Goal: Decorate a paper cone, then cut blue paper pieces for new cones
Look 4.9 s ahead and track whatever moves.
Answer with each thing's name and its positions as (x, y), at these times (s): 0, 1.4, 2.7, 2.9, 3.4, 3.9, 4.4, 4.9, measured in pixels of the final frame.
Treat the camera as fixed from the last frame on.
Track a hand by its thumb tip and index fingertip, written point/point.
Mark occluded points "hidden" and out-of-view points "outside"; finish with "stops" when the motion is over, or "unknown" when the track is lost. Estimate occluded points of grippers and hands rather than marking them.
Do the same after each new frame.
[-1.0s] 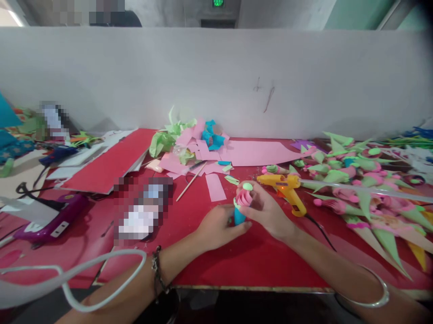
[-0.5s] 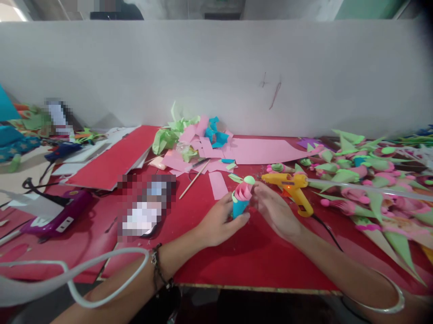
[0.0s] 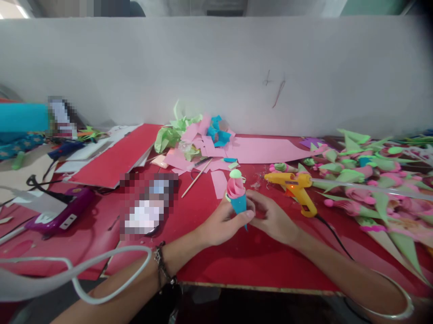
left hand: (255, 212)/(253, 218) (259, 216)/(263, 227) (255, 212)/(255, 226) (255, 212)/(255, 225) (253, 211)/(254, 226) (254, 210)/(254, 226) (258, 217)/(254, 232) (253, 211)/(242, 230)
right hand: (241, 214)/(237, 203) (248, 209)/(248, 216) (253, 195)/(248, 193) (252, 194)/(247, 191) (252, 193)/(246, 188) (254, 190)/(248, 185) (252, 194)/(247, 192) (254, 193)/(253, 197)

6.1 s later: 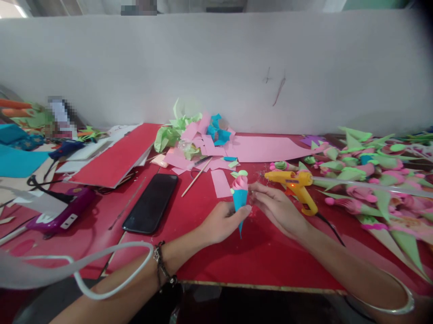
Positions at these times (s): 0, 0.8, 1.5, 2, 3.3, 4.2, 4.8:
blue paper cone with pink swirl top: (240, 197) (250, 194) (249, 192) (248, 193) (243, 196) (244, 197) (242, 193)
left hand: (251, 207)/(241, 223) (195, 189)/(183, 186) (176, 190)/(165, 170) (257, 205)/(244, 200) (253, 199)/(251, 211) (256, 202)/(254, 207) (256, 202)/(253, 200)
right hand: (252, 192)/(244, 190) (252, 193)/(246, 188) (252, 191)/(247, 188) (249, 198)/(241, 191) (252, 193)/(251, 192) (255, 191)/(252, 190) (258, 189)/(254, 185)

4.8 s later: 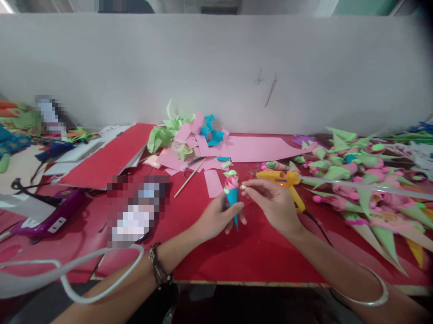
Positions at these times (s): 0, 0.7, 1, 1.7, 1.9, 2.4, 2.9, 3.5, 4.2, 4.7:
left hand: (245, 202)/(243, 200) (245, 207)/(243, 205) (246, 208)/(243, 206) (246, 208)/(245, 208) (246, 208)/(245, 215) (246, 208)/(245, 215) (247, 209)/(247, 215) (247, 210)/(246, 215) (246, 216)/(241, 215) (158, 196)/(148, 176)
right hand: (247, 189)/(243, 186) (242, 196)/(238, 196) (240, 197)/(240, 191) (240, 194)/(234, 181) (241, 194)/(234, 182) (241, 194)/(234, 181) (241, 192)/(235, 181) (240, 193)/(237, 186) (238, 192)/(233, 182) (239, 188)/(233, 179)

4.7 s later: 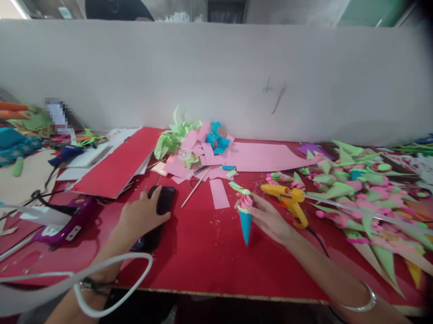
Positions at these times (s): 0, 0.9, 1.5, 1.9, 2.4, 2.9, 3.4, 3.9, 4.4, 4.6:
blue paper cone with pink swirl top: (246, 217) (247, 213) (245, 201) (244, 202) (245, 202) (246, 202) (252, 209) (250, 209) (249, 208) (247, 210)
right hand: (247, 207)/(241, 196) (247, 207)/(240, 193) (237, 209)/(239, 186) (239, 206)/(235, 190) (257, 191)/(238, 190) (247, 203)/(239, 198) (253, 207)/(246, 208) (251, 207)/(237, 204) (249, 207)/(237, 204) (246, 209)/(236, 205)

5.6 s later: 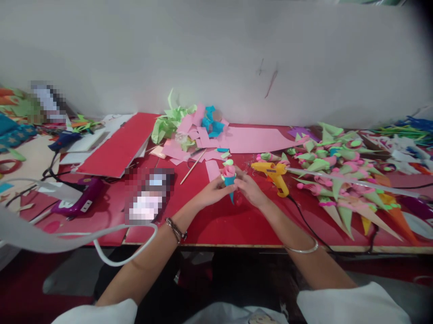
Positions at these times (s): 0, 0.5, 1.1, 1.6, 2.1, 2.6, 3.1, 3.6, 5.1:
blue paper cone with pink swirl top: (229, 178) (221, 172) (219, 170) (215, 165) (217, 166) (216, 171) (215, 173) (207, 169) (216, 173)
small light green clay lump: hidden hidden (235, 171) (228, 174) (228, 177) (225, 181) (222, 185) (214, 179) (210, 178)
left hand: (238, 187)/(238, 186) (229, 174)/(229, 182) (227, 173)/(227, 180) (226, 169)/(221, 177) (227, 172)/(226, 178) (227, 176)/(225, 176) (225, 179)/(222, 182) (216, 175)/(214, 178) (225, 179)/(223, 187)
right hand: (233, 180)/(224, 172) (229, 181)/(222, 177) (235, 172)/(235, 170) (230, 177)/(229, 173) (228, 178)/(227, 177) (229, 179)/(228, 181) (241, 167)/(240, 164) (235, 171)/(233, 168) (234, 171)/(234, 176)

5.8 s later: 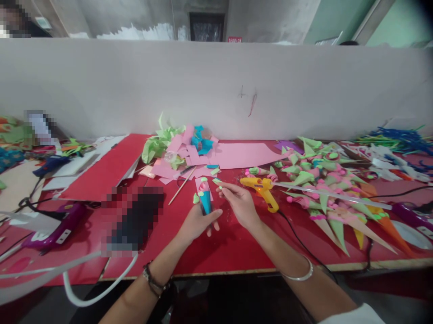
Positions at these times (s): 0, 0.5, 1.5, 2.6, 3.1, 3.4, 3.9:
blue paper cone with pink swirl top: (205, 199) (212, 205) (212, 204) (179, 183) (184, 188) (196, 183) (202, 190)
small light green clay lump: (196, 199) (196, 199) (196, 199) (200, 198) (202, 197) (211, 197) (214, 200)
left hand: (223, 210)/(215, 216) (228, 217)/(220, 223) (225, 216)/(218, 225) (194, 191)/(191, 195) (197, 199)/(196, 201) (206, 197)/(205, 197) (211, 196)/(207, 203)
right hand: (221, 190)/(218, 185) (215, 197)/(212, 196) (215, 198)/(218, 189) unknown

